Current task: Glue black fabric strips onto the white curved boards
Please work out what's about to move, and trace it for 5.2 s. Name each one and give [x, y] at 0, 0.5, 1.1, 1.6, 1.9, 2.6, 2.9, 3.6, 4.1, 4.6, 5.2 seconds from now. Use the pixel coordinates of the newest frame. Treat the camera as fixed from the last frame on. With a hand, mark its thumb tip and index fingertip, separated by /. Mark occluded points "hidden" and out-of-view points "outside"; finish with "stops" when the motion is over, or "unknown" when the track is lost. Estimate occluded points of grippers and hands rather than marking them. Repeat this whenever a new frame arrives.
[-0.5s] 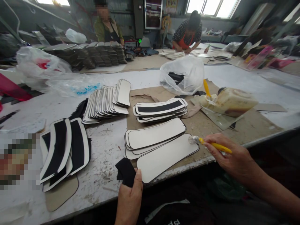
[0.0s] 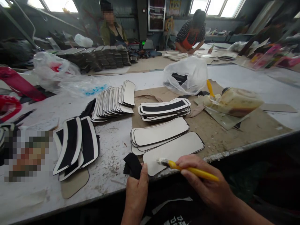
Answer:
yellow-handled glue brush: [187, 169] [180, 168] [190, 174] [218, 141] [169, 148] [161, 148] [158, 150] [157, 151] [157, 152] [202, 141] [196, 137]
bunch of black fabric strips: hidden [142, 177] [158, 171] [129, 184] [130, 160] [130, 157] [130, 158] [134, 162] [134, 160] [132, 160] [132, 160]
black fabric strip: hidden hidden [174, 160] [204, 149] [167, 161] [167, 156] [169, 157] [172, 158] [173, 159] [173, 154] [172, 154]
right hand: [184, 172]/[179, 168] [162, 173]/[170, 175] [176, 167]/[183, 174] [199, 140]/[206, 149] [160, 156]/[171, 159] [154, 153]/[162, 158] [153, 153]/[159, 157] [155, 154]/[158, 156] [155, 155]/[158, 157] [194, 144]/[198, 147] [191, 140]/[194, 141]

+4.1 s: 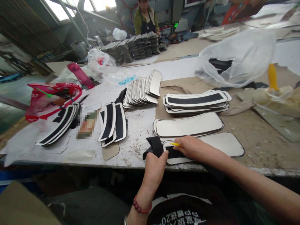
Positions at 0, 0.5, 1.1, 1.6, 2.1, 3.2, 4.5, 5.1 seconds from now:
yellow-handled glue brush: [177, 145] [239, 146] [230, 140] [231, 139] [245, 144] [265, 157] [263, 159] [259, 163]
bunch of black fabric strips: [154, 147] [152, 146] [152, 146] [153, 146] [152, 148] [145, 147] stops
white curved board: [204, 148] [204, 148] [204, 148] [204, 148] [204, 148] [194, 147] [197, 154] [201, 152]
black fabric strip: [195, 156] [196, 151] [193, 151] [193, 150] [196, 150] [194, 147] [197, 154] [201, 152]
left hand: [169, 150]/[169, 154] [166, 150]/[166, 154] [167, 149]/[164, 152] [167, 149]/[163, 152] [169, 149]/[163, 151] [162, 148]/[162, 156] [158, 146]/[148, 138] [153, 147]/[156, 147]
right hand: [175, 148]/[178, 150] [226, 147]/[230, 152] [221, 142]/[225, 144] [223, 143]/[231, 142] [233, 140]/[228, 134] [231, 140]/[240, 151] [234, 142]/[239, 154] [236, 145]/[235, 147]

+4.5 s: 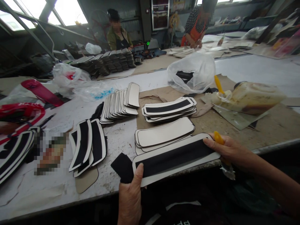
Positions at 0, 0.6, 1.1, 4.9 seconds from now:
yellow-handled glue brush: [222, 150] [221, 154] [216, 152] [218, 141]
bunch of black fabric strips: [123, 167] [124, 167] [123, 161] [128, 175]
white curved board: [176, 159] [180, 155] [171, 153] [168, 109]
black fabric strip: [176, 159] [180, 155] [171, 153] [168, 110]
white curved board: [165, 132] [165, 132] [165, 132] [173, 158]
left hand: [139, 161]/[129, 154] [135, 162]/[139, 161] [142, 169]/[135, 158] [144, 167]/[149, 189]
right hand: [201, 141]/[208, 150] [204, 142]/[204, 145] [205, 129]/[207, 146] [233, 127]/[222, 131]

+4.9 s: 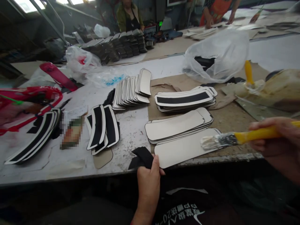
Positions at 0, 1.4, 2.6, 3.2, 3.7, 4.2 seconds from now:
yellow-handled glue brush: [246, 136] [228, 141] [253, 155] [206, 166] [211, 173] [235, 140]
bunch of black fabric strips: [142, 159] [145, 159] [139, 164] [180, 171] [175, 176] [133, 172]
black fabric strip: hidden hidden hidden hidden [197, 165] [222, 166]
left hand: [157, 154]/[161, 174] [162, 157]/[160, 161] [156, 163]/[158, 165] [200, 180]/[201, 195] [200, 182]/[205, 192] [155, 170]/[154, 171]
right hand: [271, 122]/[253, 125] [225, 142]/[220, 138] [228, 154]/[220, 156] [189, 166]/[191, 172] [198, 159]/[198, 163] [210, 140]/[217, 145]

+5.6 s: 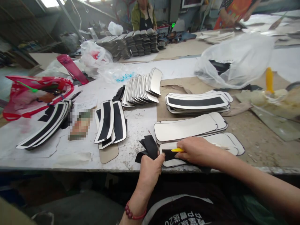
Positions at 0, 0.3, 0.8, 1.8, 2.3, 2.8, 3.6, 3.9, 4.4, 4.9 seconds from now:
yellow-handled glue brush: [180, 150] [236, 143] [225, 140] [222, 138] [237, 134] [254, 140] [282, 163] [278, 163] [268, 136] [260, 113]
white curved board: [199, 149] [199, 149] [199, 149] [199, 149] [199, 149] [197, 153] [203, 155] [206, 155] [219, 153] [209, 143]
black fabric strip: [190, 159] [195, 151] [194, 151] [192, 150] [196, 150] [197, 153] [204, 155] [207, 155] [218, 152] [207, 143]
left hand: [165, 152]/[162, 163] [165, 152]/[162, 167] [168, 152]/[163, 173] [169, 151]/[163, 170] [170, 152]/[162, 169] [166, 155]/[158, 168] [170, 157]/[160, 168] [170, 157]/[161, 168] [168, 155]/[161, 163] [170, 144]/[159, 147]
right hand: [179, 154]/[184, 155] [225, 145]/[229, 151] [221, 141]/[226, 144] [217, 140]/[222, 142] [228, 132]/[231, 140] [234, 137]/[246, 150] [269, 128]/[252, 139] [247, 136]/[252, 148] unknown

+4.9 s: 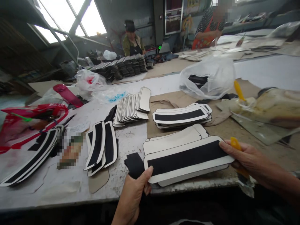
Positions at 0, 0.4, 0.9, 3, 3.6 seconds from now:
yellow-handled glue brush: [229, 125] [222, 111] [205, 105] [264, 92] [298, 105]
bunch of black fabric strips: [135, 165] [139, 110] [149, 104] hidden hidden
white curved board: [188, 159] [179, 113] [180, 113] stops
black fabric strip: [188, 159] [179, 113] [180, 114] stops
left hand: [154, 164]/[146, 168] [153, 115]/[144, 124] [157, 113]/[150, 116] unknown

